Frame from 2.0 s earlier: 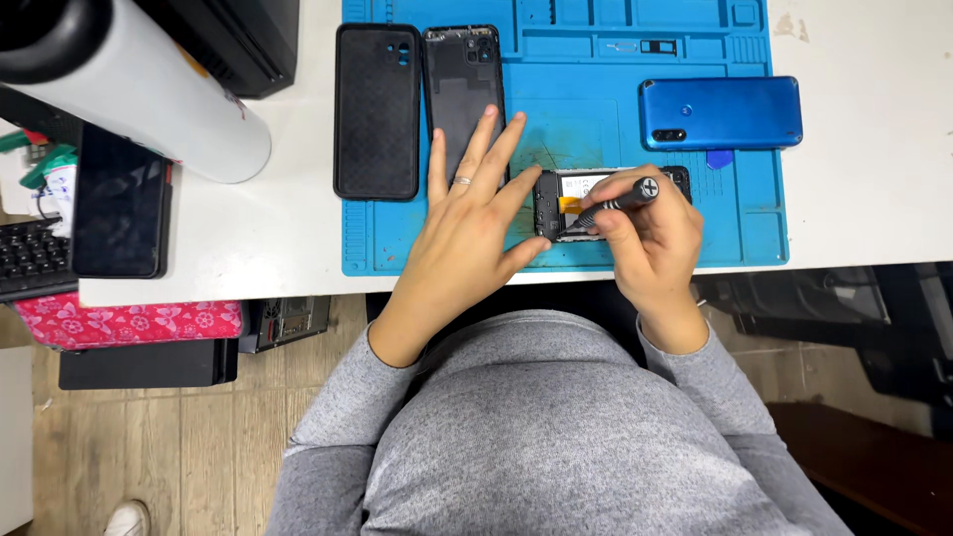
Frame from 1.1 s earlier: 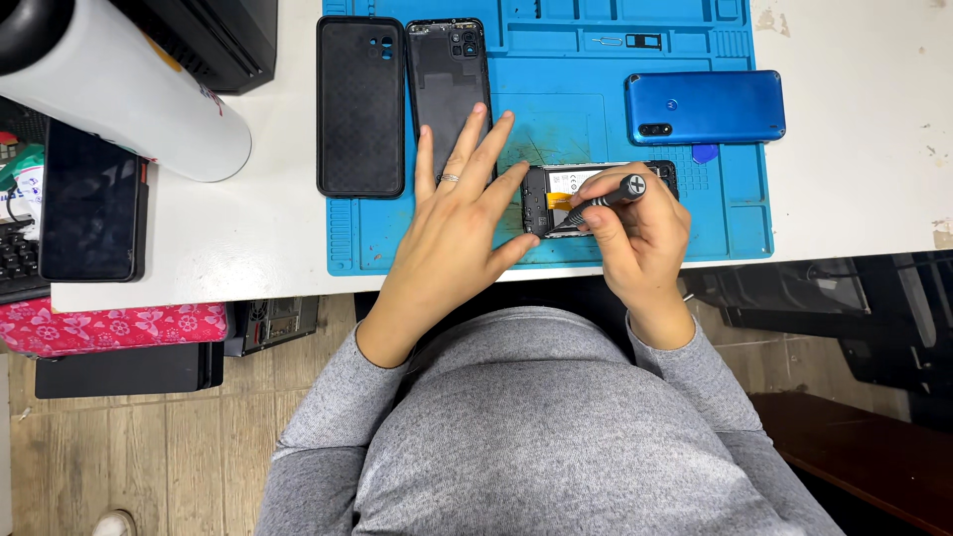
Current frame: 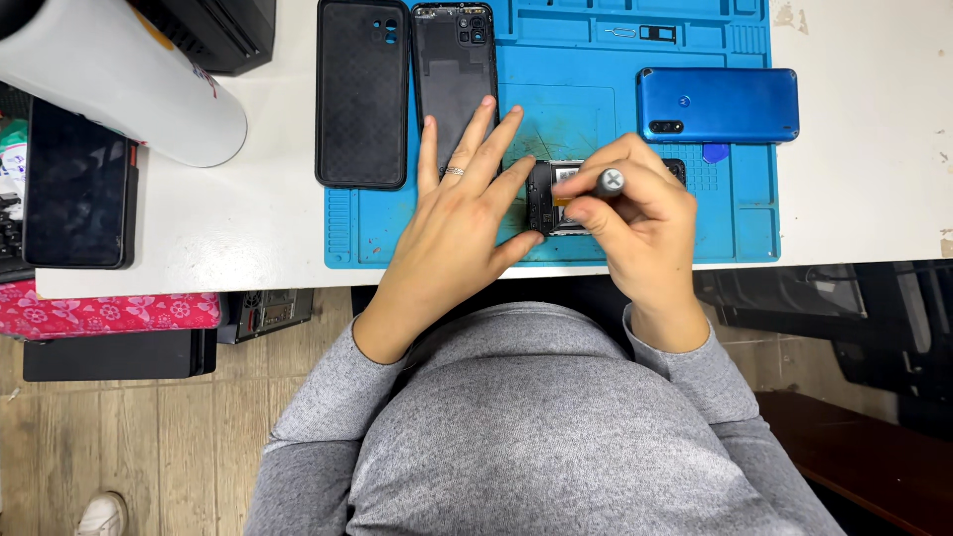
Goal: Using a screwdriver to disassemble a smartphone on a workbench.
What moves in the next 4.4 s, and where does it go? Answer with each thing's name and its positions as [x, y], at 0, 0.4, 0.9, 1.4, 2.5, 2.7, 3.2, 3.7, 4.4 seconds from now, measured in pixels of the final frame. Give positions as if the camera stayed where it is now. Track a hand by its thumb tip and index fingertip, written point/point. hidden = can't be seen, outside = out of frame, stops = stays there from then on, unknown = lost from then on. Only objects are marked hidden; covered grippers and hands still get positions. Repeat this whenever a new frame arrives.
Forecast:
dark grey precision screwdriver: [587, 199] [586, 199] [598, 194] [591, 194] [596, 203] [613, 210] [630, 215] stops
right hand: [571, 195]/[571, 190] [578, 194]/[591, 192] [591, 187]/[604, 162] [582, 190]/[613, 185] [568, 200]/[598, 186] [593, 206]/[606, 204] [643, 205]/[635, 205] stops

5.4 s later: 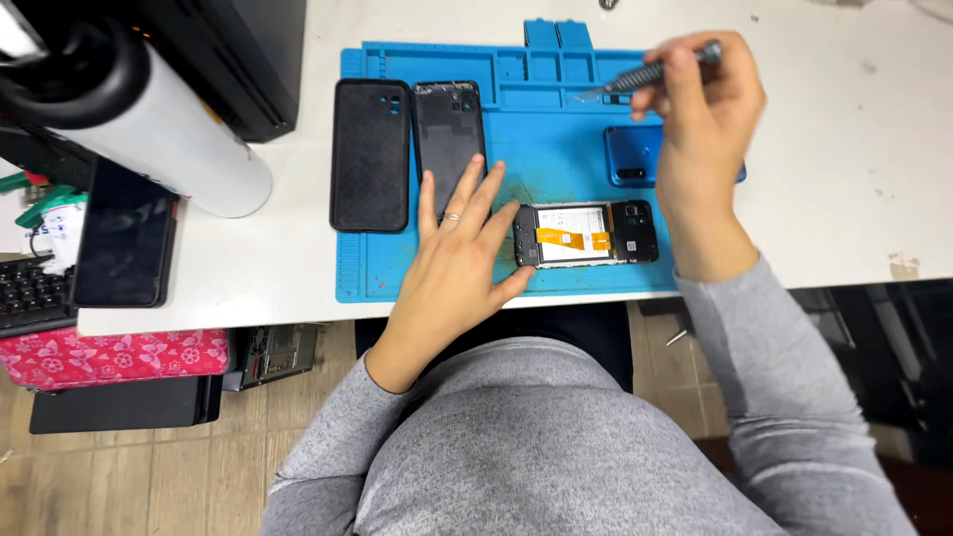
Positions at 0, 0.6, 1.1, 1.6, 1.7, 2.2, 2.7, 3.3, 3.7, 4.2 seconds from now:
dark grey precision screwdriver: [652, 73] [577, 23] [621, 67] [592, 215] [584, 226] [574, 230] [567, 230] [567, 228] [567, 230] [546, 232]
right hand: [675, 46]/[670, 58] outside/[588, 2] [648, 21]/[640, 49] [586, 219]/[593, 205] [574, 230]/[583, 216] [562, 235]/[569, 224] [554, 237]/[558, 224] [555, 235]/[561, 221] [556, 236]/[563, 222] [546, 235]/[535, 233]

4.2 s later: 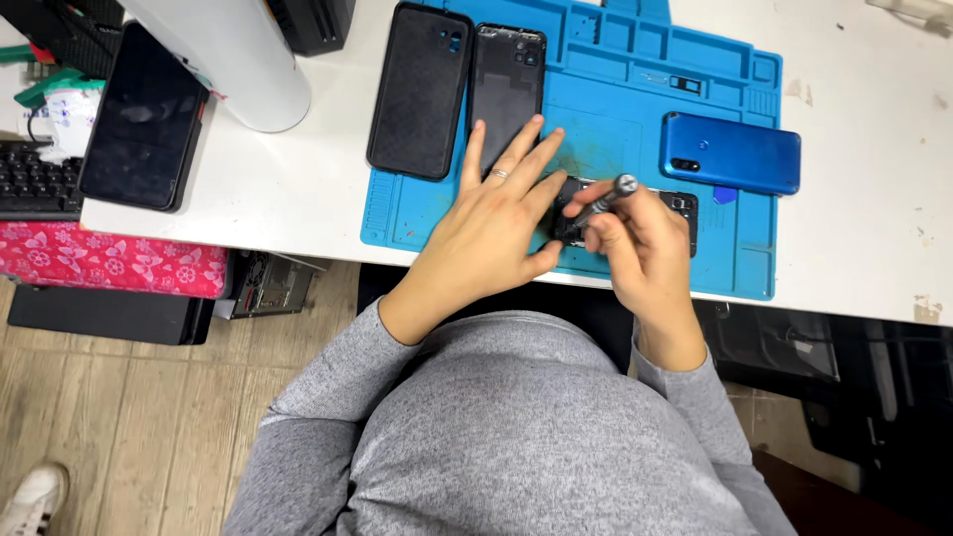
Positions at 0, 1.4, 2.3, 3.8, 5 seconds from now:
left hand: [558, 243]/[559, 188] [566, 210]/[574, 160] [545, 200]/[562, 172] [545, 203]/[558, 178] [544, 204]/[555, 177]
right hand: [600, 208]/[584, 206] [591, 207]/[603, 189] [595, 202]/[608, 178] [578, 206]/[578, 195] [577, 205]/[595, 204]

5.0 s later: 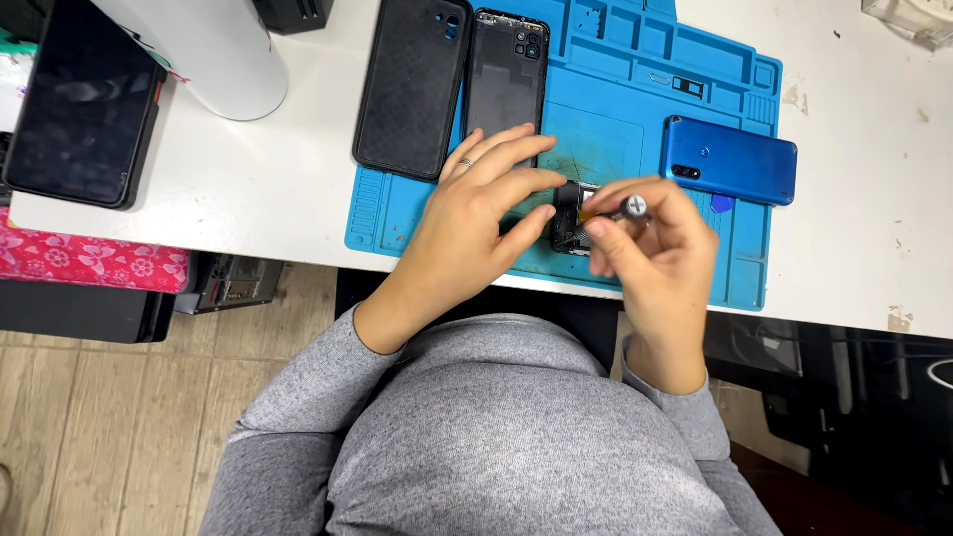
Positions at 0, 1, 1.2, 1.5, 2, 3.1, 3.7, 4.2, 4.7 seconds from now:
dark grey precision screwdriver: [610, 219] [624, 226] [608, 228] [623, 237] [610, 223] [608, 238] [614, 239] [626, 234] [637, 232]
right hand: [588, 215]/[607, 214] [594, 204]/[628, 197] [590, 219]/[592, 217] [597, 223]/[599, 201] [602, 227]/[599, 213] [597, 232]/[592, 234] [598, 230]/[595, 235] [618, 216]/[618, 224] [634, 212]/[634, 223]

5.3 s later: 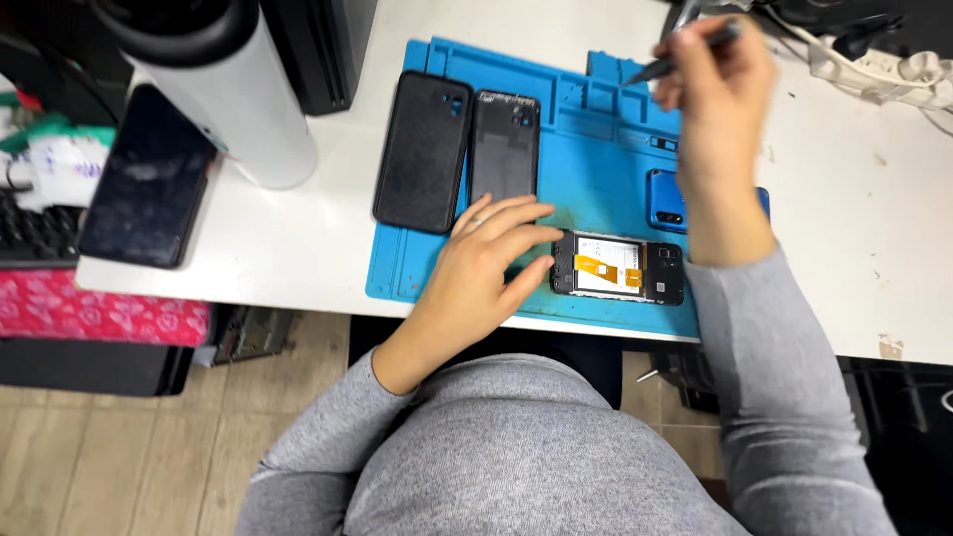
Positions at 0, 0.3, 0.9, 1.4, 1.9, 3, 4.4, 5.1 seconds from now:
dark grey precision screwdriver: [679, 57] [648, 54] [668, 48] [664, 200] [623, 231] [617, 233] stops
right hand: [679, 36]/[688, 44] [644, 37]/[642, 46] [660, 41]/[670, 34] [659, 189]/[667, 195] [608, 224]/[620, 229] [598, 231]/[613, 231] [593, 224]/[584, 237] [607, 227]/[591, 236]

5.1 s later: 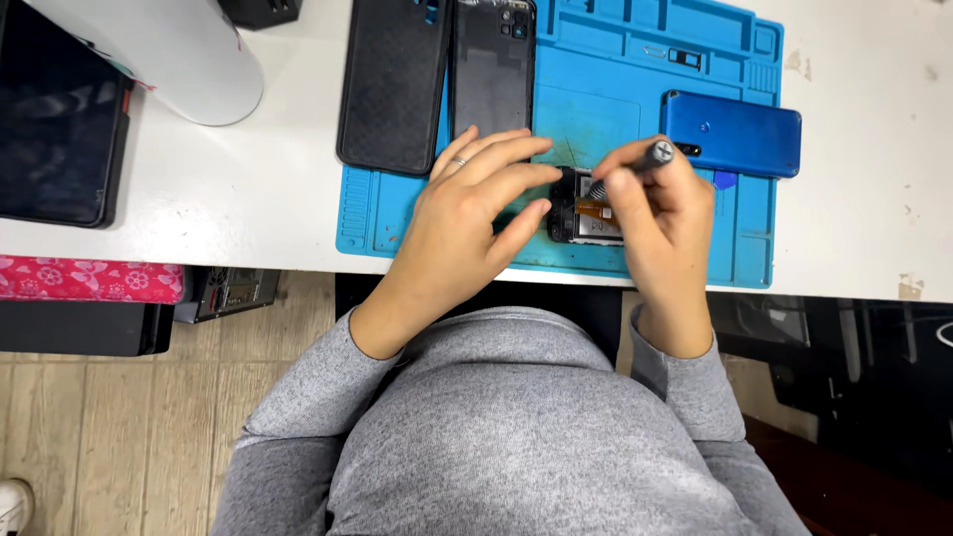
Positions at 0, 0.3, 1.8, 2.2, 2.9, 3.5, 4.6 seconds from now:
dark grey precision screwdriver: [627, 173] [633, 171] [627, 176] [625, 193] [618, 171] [627, 187] [630, 182]
right hand: [618, 167]/[598, 178] [613, 159]/[637, 167] [608, 168]/[632, 162] [606, 175]/[613, 181] [605, 167]/[622, 163] [594, 173]/[609, 178] [615, 169]/[620, 162]

